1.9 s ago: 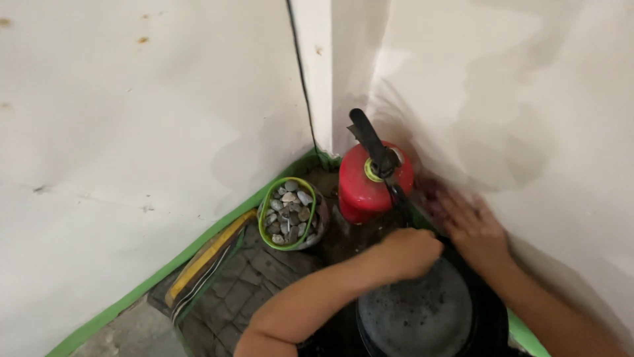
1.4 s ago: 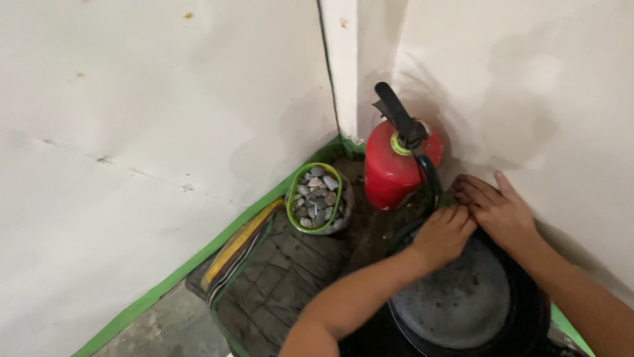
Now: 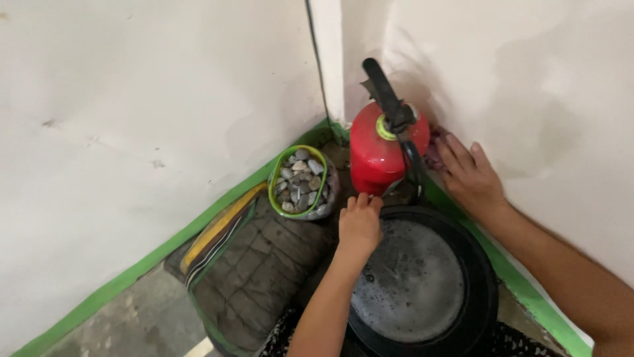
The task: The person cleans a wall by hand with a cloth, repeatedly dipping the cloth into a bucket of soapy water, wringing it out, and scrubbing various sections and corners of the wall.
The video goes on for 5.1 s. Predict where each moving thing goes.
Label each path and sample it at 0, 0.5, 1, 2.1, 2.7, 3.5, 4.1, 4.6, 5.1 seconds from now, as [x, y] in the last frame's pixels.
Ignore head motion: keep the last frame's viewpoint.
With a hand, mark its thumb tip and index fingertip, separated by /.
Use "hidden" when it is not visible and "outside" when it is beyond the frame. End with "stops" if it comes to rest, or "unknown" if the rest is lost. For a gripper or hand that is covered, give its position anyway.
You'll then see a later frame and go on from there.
black plastic basin: [418, 284] [410, 278] [408, 277] [215, 265] [240, 244] [192, 172] stops
purple cloth with yellow stripes: [436, 154] hidden hidden [312, 206] [238, 171] [174, 194] [168, 138] [163, 85] outside
left hand: [376, 221]/[378, 206] [378, 218]/[378, 197] [351, 262]/[344, 260] [169, 229]/[164, 232] [178, 223]/[171, 222] [150, 181]/[170, 173] [201, 132]/[214, 144] [152, 81]/[144, 65] outside
right hand: [448, 179]/[437, 157] [472, 235]/[479, 223] [474, 247]/[479, 240] [295, 219]/[297, 210] [233, 213]/[236, 196] [149, 166]/[170, 178] [194, 155]/[180, 150] [180, 64]/[178, 54] outside

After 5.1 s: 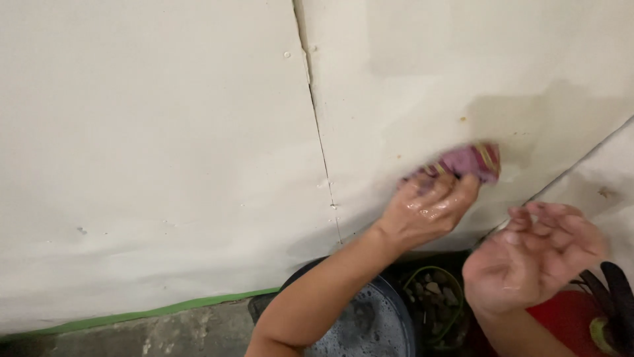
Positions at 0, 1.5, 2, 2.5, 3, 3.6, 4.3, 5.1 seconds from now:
purple cloth with yellow stripes: [458, 167] [602, 124] [558, 146] [492, 235] [487, 227] [488, 222] [511, 229] [466, 262]
left hand: [451, 187]/[464, 170] [554, 168]/[597, 140] [521, 200]/[562, 175] [473, 256]/[479, 236] [474, 249]/[477, 233] [467, 241]/[486, 224] [484, 257]/[498, 239] [457, 276]/[472, 260]
right hand: [518, 230]/[562, 218] outside outside/[626, 197] [624, 209]/[609, 213] [578, 200]/[559, 201] [632, 198]/[623, 190] [620, 210]/[616, 211] [589, 225]/[589, 222]

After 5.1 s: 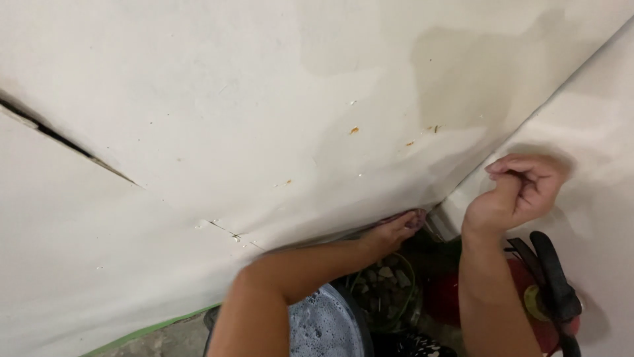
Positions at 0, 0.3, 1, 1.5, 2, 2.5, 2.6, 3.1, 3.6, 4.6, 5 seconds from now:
purple cloth with yellow stripes: [408, 217] [410, 220] [433, 191] [418, 215] [464, 189] [454, 191] [434, 216] [425, 221] [400, 233] [502, 46] [379, 138]
left hand: [400, 232]/[414, 214] [398, 232]/[409, 218] [413, 218]/[423, 197] [410, 241]/[426, 222] [384, 244]/[389, 251] [386, 241]/[384, 252] [387, 240]/[384, 252] [388, 243]/[387, 252] [383, 236]/[386, 249] [370, 254]/[368, 271] [334, 266]/[337, 271]
right hand: [515, 173]/[515, 170] [511, 177]/[513, 175] [516, 170]/[516, 170] [431, 235]/[428, 227] [423, 202]/[456, 190] [438, 205]/[451, 193] [433, 209]/[439, 198] [420, 222]/[426, 213] [407, 212]/[406, 213] [426, 118]/[472, 82] [366, 151]/[373, 127]

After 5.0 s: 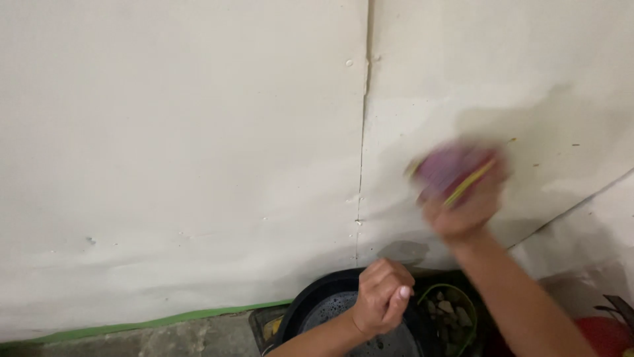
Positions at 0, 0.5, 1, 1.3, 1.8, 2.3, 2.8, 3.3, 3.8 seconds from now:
purple cloth with yellow stripes: [456, 171] [427, 205] [485, 121] [460, 200] [494, 178] [371, 311] [390, 309] [383, 327] [389, 309]
left hand: [406, 281]/[406, 288] [430, 311]/[426, 293] [420, 303]/[422, 293] [421, 273]/[423, 269] [389, 282]/[387, 282] [343, 298]/[341, 299] [382, 325]/[397, 290] [380, 323]/[387, 314] [387, 272]/[392, 283]
right hand: [442, 182]/[452, 161] [418, 210]/[419, 203] [460, 160]/[466, 136] [453, 202]/[468, 183] [488, 192]/[486, 185] [373, 310]/[360, 294] [389, 312]/[388, 303] [409, 328]/[396, 297] [394, 327]/[390, 298]

